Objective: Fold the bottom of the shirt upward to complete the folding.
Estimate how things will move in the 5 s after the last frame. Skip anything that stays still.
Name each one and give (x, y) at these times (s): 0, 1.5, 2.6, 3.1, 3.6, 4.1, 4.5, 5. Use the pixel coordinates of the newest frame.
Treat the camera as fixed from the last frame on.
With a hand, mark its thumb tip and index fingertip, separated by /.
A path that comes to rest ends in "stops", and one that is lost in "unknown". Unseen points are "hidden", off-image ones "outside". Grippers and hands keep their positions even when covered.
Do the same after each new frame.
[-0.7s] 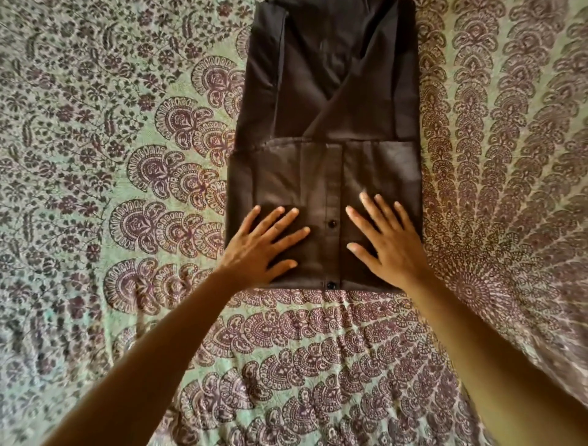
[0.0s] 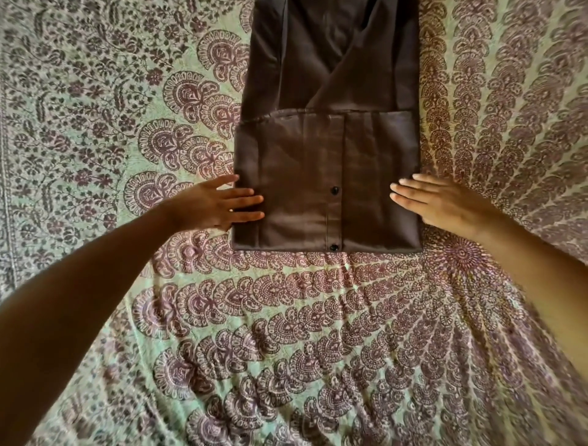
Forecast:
dark brown button-up shirt: (328, 120) (344, 180) (339, 179) (339, 179) (339, 179) (341, 179) (355, 186) (380, 178)
left hand: (226, 224)/(263, 205) (252, 119)/(250, 116) (346, 140)/(348, 115) (272, 125)/(264, 101) (263, 194)/(252, 170) (275, 184)/(259, 184) (305, 162)/(302, 139) (297, 151)/(311, 144)
right hand: (437, 218)/(401, 190) (444, 151)/(438, 175) (364, 140)/(371, 113) (379, 149)/(396, 121) (390, 212)/(405, 184) (380, 208)/(400, 185) (313, 80)/(314, 120) (368, 122)/(386, 114)

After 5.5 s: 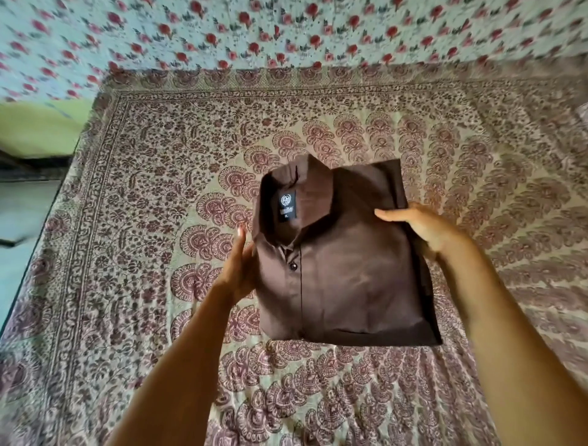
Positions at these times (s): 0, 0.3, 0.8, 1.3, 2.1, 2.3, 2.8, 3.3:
dark brown button-up shirt: (342, 256) (325, 291) (328, 290) (331, 292) (213, 341) (83, 406) (64, 425) (80, 415)
left hand: (242, 229)/(277, 237) (273, 283)/(272, 274) (284, 273)/(275, 276) (271, 276)/(267, 266) (109, 353)/(108, 312) outside outside outside
right hand: (371, 215)/(364, 213) (376, 271)/(380, 267) (393, 276)/(398, 277) (392, 279)/(399, 275) (281, 332)/(283, 308) (161, 391)/(166, 360) (104, 423)/(117, 394) (119, 423)/(135, 393)

